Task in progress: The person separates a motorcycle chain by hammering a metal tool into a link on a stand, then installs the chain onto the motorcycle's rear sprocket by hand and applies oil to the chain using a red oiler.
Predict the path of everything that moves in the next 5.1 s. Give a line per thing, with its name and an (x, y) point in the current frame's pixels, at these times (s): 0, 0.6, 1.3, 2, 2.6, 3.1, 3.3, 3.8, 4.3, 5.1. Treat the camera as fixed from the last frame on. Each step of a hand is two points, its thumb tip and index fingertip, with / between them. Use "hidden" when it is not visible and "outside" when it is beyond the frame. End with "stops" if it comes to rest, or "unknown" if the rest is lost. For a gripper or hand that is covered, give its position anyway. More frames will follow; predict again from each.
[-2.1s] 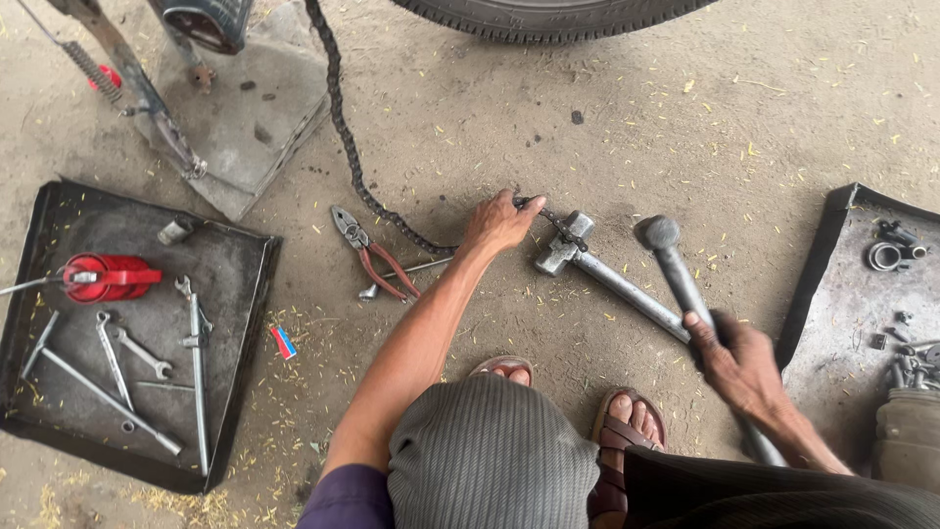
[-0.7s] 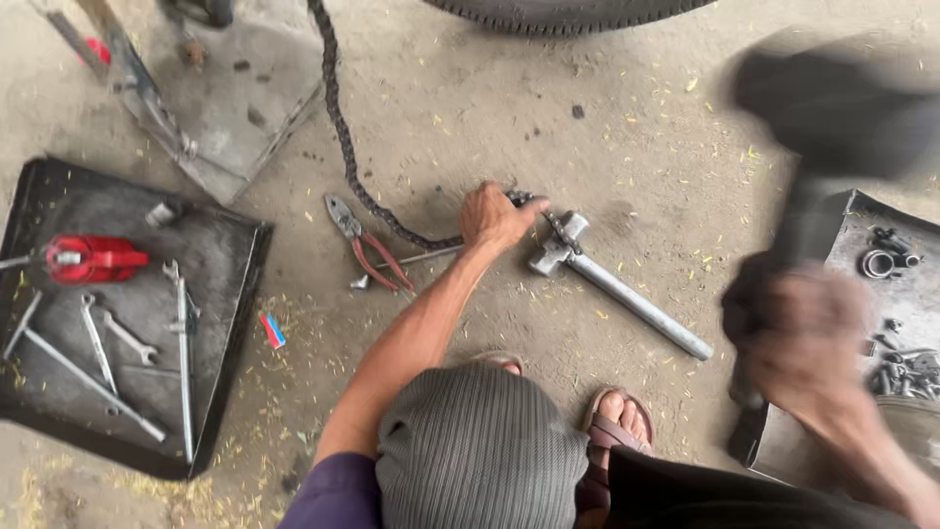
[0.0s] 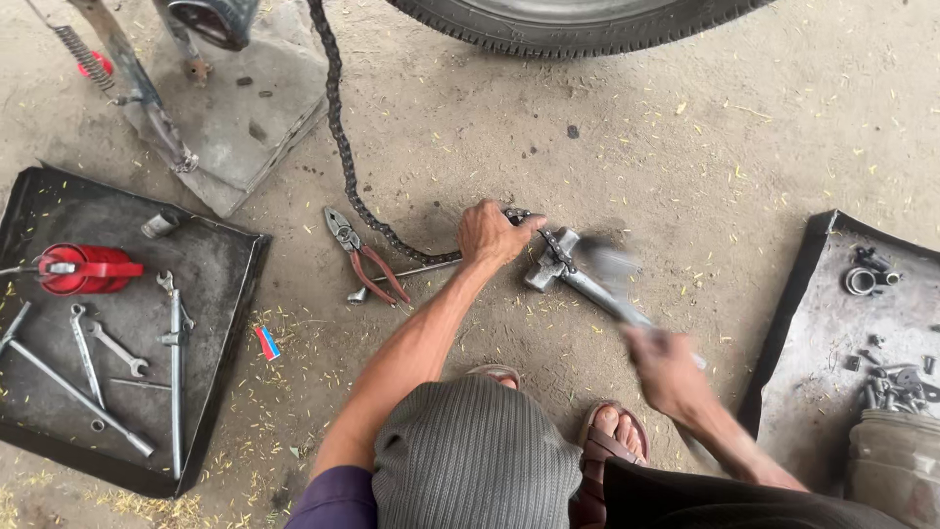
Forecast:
steel hammer with dark head: (639, 323) (613, 322) (673, 343) (650, 331) (693, 296) (682, 277) (693, 306) (683, 303) (650, 326) (663, 347)
left hand: (543, 220)/(503, 229) (544, 229)/(502, 231) (533, 217)/(508, 211) (535, 223)/(493, 232) (538, 223)/(491, 211) (543, 232)/(491, 212) (540, 231)/(497, 236) (538, 232)/(496, 234) (545, 233)/(502, 228) (546, 237)/(519, 227)
right hand: (616, 325)/(617, 330) (606, 314)/(623, 360) (686, 356)/(674, 405) (646, 342)/(642, 379) (689, 308)/(678, 339) (680, 282)/(671, 318) (644, 332)/(648, 324) (651, 297)/(638, 325) (628, 319)/(628, 320) (665, 362)/(655, 404)

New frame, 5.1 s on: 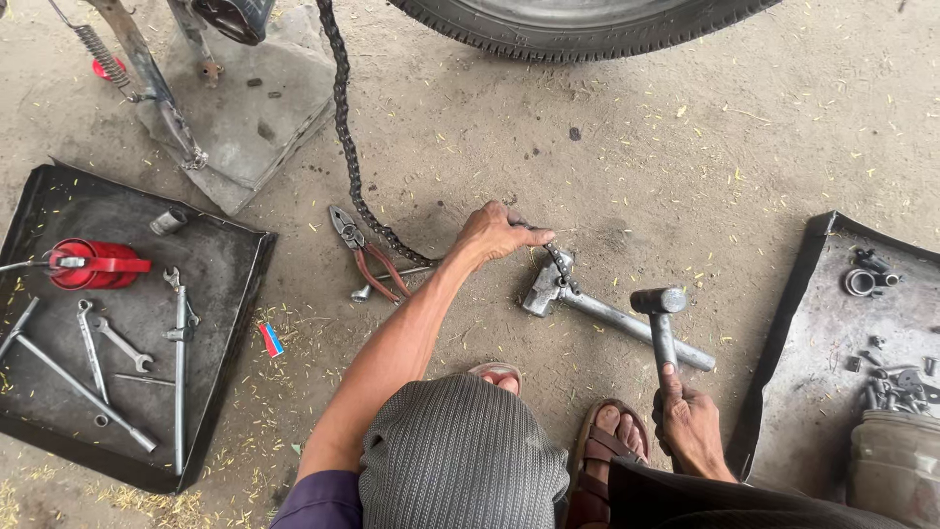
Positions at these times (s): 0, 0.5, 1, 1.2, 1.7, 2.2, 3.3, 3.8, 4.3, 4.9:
steel hammer with dark head: (665, 353) (655, 352) (644, 342) (612, 334) (690, 317) (647, 339) (676, 341) stops
motorcycle chain: (355, 191) (356, 191) (344, 193) (344, 193) (343, 195) (346, 196) (384, 201) (383, 200) (426, 208) (392, 177)
thin metal punch: (144, 379) (144, 379) (144, 379) (144, 379) (144, 379) (144, 379) hidden hidden (173, 349) (348, 311)
left hand: (549, 240)/(522, 229) (547, 246)/(517, 248) (535, 239)/(495, 243) (536, 239)/(497, 247) (536, 238)/(498, 249) (535, 243)/(492, 242) (533, 241)/(500, 254) (481, 299)/(461, 280) (181, 355)/(172, 367) (246, 342)/(249, 342)
right hand: (667, 369)/(656, 411) (659, 361)/(651, 402) (646, 349)/(643, 383) (609, 340)/(607, 370) (632, 330)/(634, 337) (612, 343)/(631, 365) (561, 302)/(560, 274) (539, 302)/(535, 284) (545, 291)/(542, 266) (578, 304)/(580, 283)

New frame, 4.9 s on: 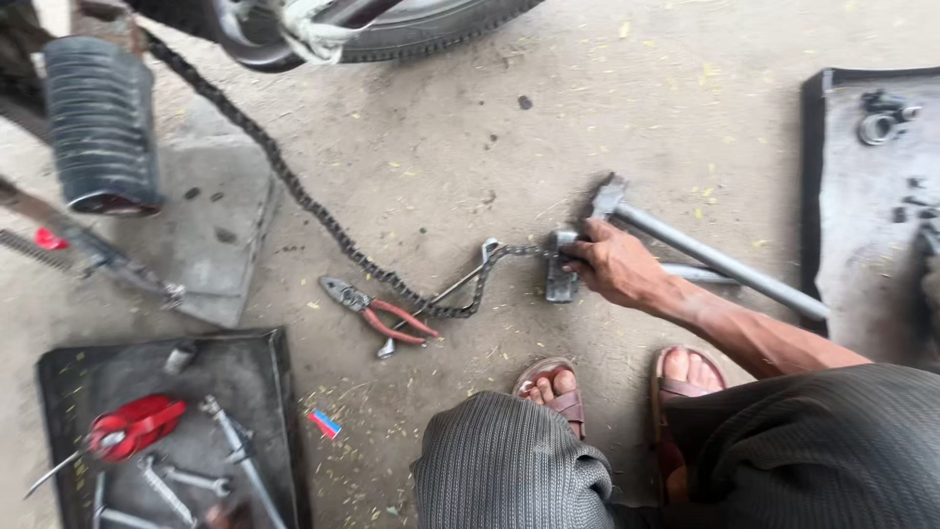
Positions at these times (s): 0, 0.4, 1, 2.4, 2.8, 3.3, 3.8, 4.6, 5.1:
steel hammer with dark head: (698, 253) (698, 253) (698, 253) (698, 253) (698, 253) (698, 253) (698, 253) (708, 226) (682, 258)
motorcycle chain: (338, 235) (362, 225) (364, 205) (378, 202) (376, 201) (378, 204) (381, 204) (355, 290) (355, 290)
thin metal punch: (357, 376) (483, 281) (506, 216) (565, 242) (574, 247) (607, 243) (610, 244) (577, 255) (554, 269)
left hand: (295, 434)/(299, 431) (479, 309)/(471, 304) (514, 230)/(491, 255) (535, 247)/(535, 230) (550, 257)/(553, 250) (589, 252)/(583, 242) (591, 257)/(586, 246) (557, 263)/(580, 248) (554, 261)/(570, 250)
right hand: (571, 270)/(565, 248) (581, 270)/(587, 257) (585, 272)/(587, 255) (589, 270)/(592, 257) (589, 273)/(590, 255) (588, 274)/(591, 257) (587, 274)/(591, 256) (745, 273)/(748, 255) (696, 318)/(715, 303)

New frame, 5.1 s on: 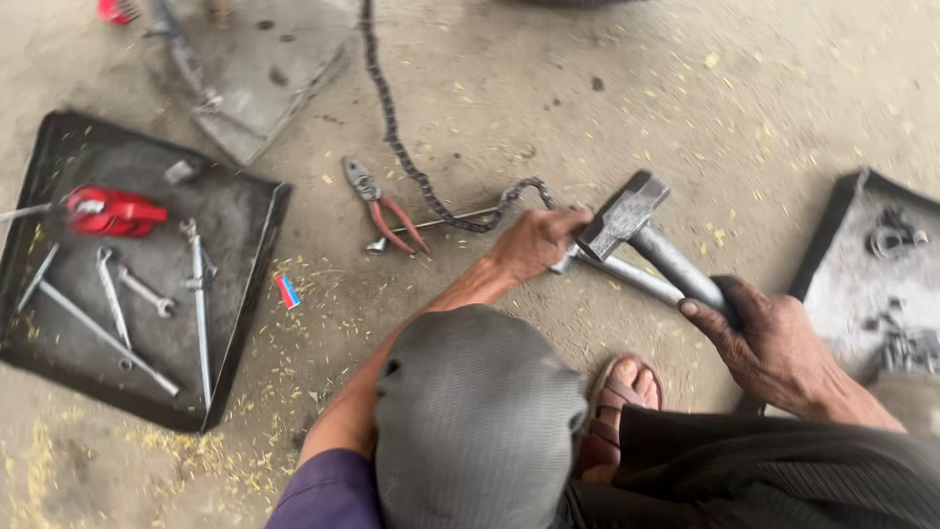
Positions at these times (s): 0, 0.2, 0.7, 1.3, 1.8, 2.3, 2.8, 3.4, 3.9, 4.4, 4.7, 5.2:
steel hammer with dark head: (679, 269) (675, 262) (667, 253) (668, 273) (728, 253) (713, 268) (712, 267) (712, 268) (710, 266) (720, 261) (704, 247) (907, 257)
thin metal punch: (579, 225) (581, 224) (577, 216) (583, 223) (549, 171) (539, 183) (531, 178) (572, 185) (577, 185) (602, 210) (594, 214) (598, 216)
left hand: (572, 224)/(590, 220) (572, 219)/(592, 214) (571, 222)/(589, 206) (575, 226)/(599, 219) (555, 190)/(561, 186) (549, 203)/(564, 207) (549, 200)/(556, 203) (582, 193)/(580, 187) (586, 196)/(584, 189) (588, 219)/(607, 209) stops
right hand: (686, 310)/(704, 307) (676, 307)/(705, 309) (666, 296)/(700, 303) (673, 298)/(695, 303) (717, 281)/(731, 303) (705, 286)/(725, 313) (702, 285)/(724, 310) (703, 284)/(724, 310) (701, 284)/(723, 310) (714, 284)/(726, 294) (701, 283)/(732, 288) (732, 292)/(756, 314)

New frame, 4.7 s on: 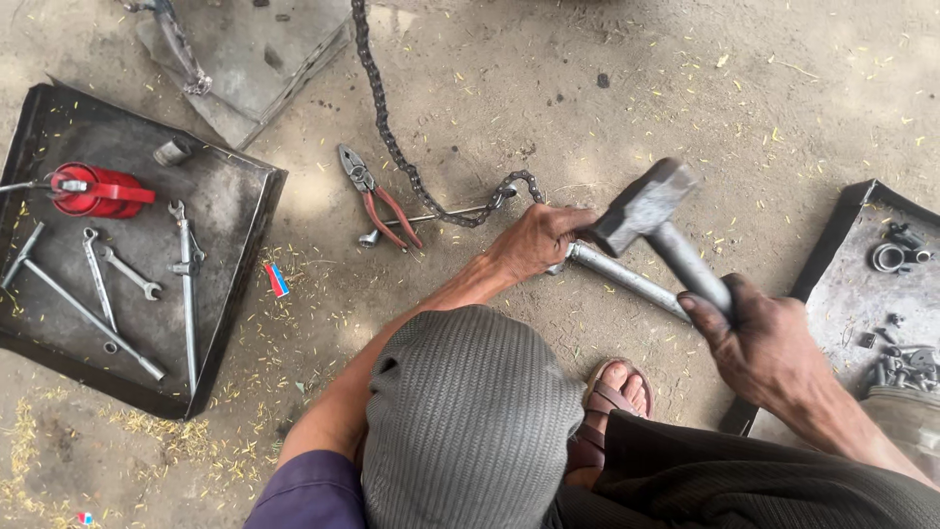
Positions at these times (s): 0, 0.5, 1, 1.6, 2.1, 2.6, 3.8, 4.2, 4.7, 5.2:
steel hammer with dark head: (690, 269) (887, 299) (714, 275) (703, 283) (705, 285) (703, 283) (703, 285) (702, 285) (780, 279) (698, 287)
thin metal punch: (585, 223) (593, 227) (565, 210) (554, 236) (555, 231) (557, 226) (571, 199) (574, 224) (580, 231) (573, 236)
left hand: (575, 228)/(597, 222) (580, 226)/(597, 224) (572, 214)/(581, 208) (558, 243)/(562, 230) (561, 283)/(567, 260) (556, 223)/(560, 225) (589, 207)/(587, 203) (587, 228)/(596, 230) (583, 239)/(595, 231) (565, 240)/(591, 233)
right hand: (685, 304)/(713, 311) (713, 316)/(734, 338) (706, 296)/(710, 314) (694, 299)/(714, 327) (694, 298)/(713, 325) (694, 295)/(712, 321) (692, 296)/(710, 321) (693, 300)/(710, 327) (716, 310)/(735, 305) (699, 306)/(718, 303)

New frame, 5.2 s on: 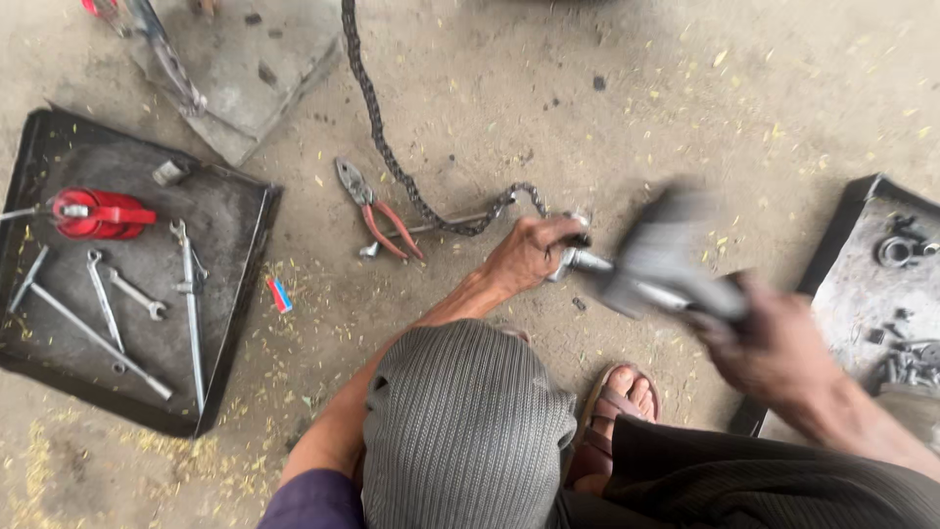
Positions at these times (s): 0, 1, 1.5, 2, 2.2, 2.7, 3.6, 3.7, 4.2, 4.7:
steel hammer with dark head: (698, 287) (727, 308) stops
motorcycle chain: (399, 173) (409, 115) (408, 81) (429, 120) (431, 104) (437, 79) (413, 163) (394, 165) (430, 174) (387, 39)
thin metal punch: (573, 237) (562, 320) (562, 320) (562, 320) (562, 320) (562, 320) (562, 320) (562, 320) hidden hidden
left hand: (562, 241)/(588, 234) (582, 231)/(588, 222) (610, 252)/(585, 249) (587, 269)/(577, 240) (609, 273)/(597, 248) (626, 282)/(618, 257) (530, 239)/(538, 242) (493, 245)/(507, 244) (191, 277)/(168, 279) (565, 46)/outside
right hand: (697, 307)/(718, 303) (621, 240)/(616, 232) (627, 259)/(614, 259) (619, 262)/(618, 273) (637, 258)/(632, 264) (662, 250)/(661, 240) (544, 290)/(557, 245) (509, 300)/(521, 271) (520, 294)/(529, 278) (617, 8)/(593, 24)

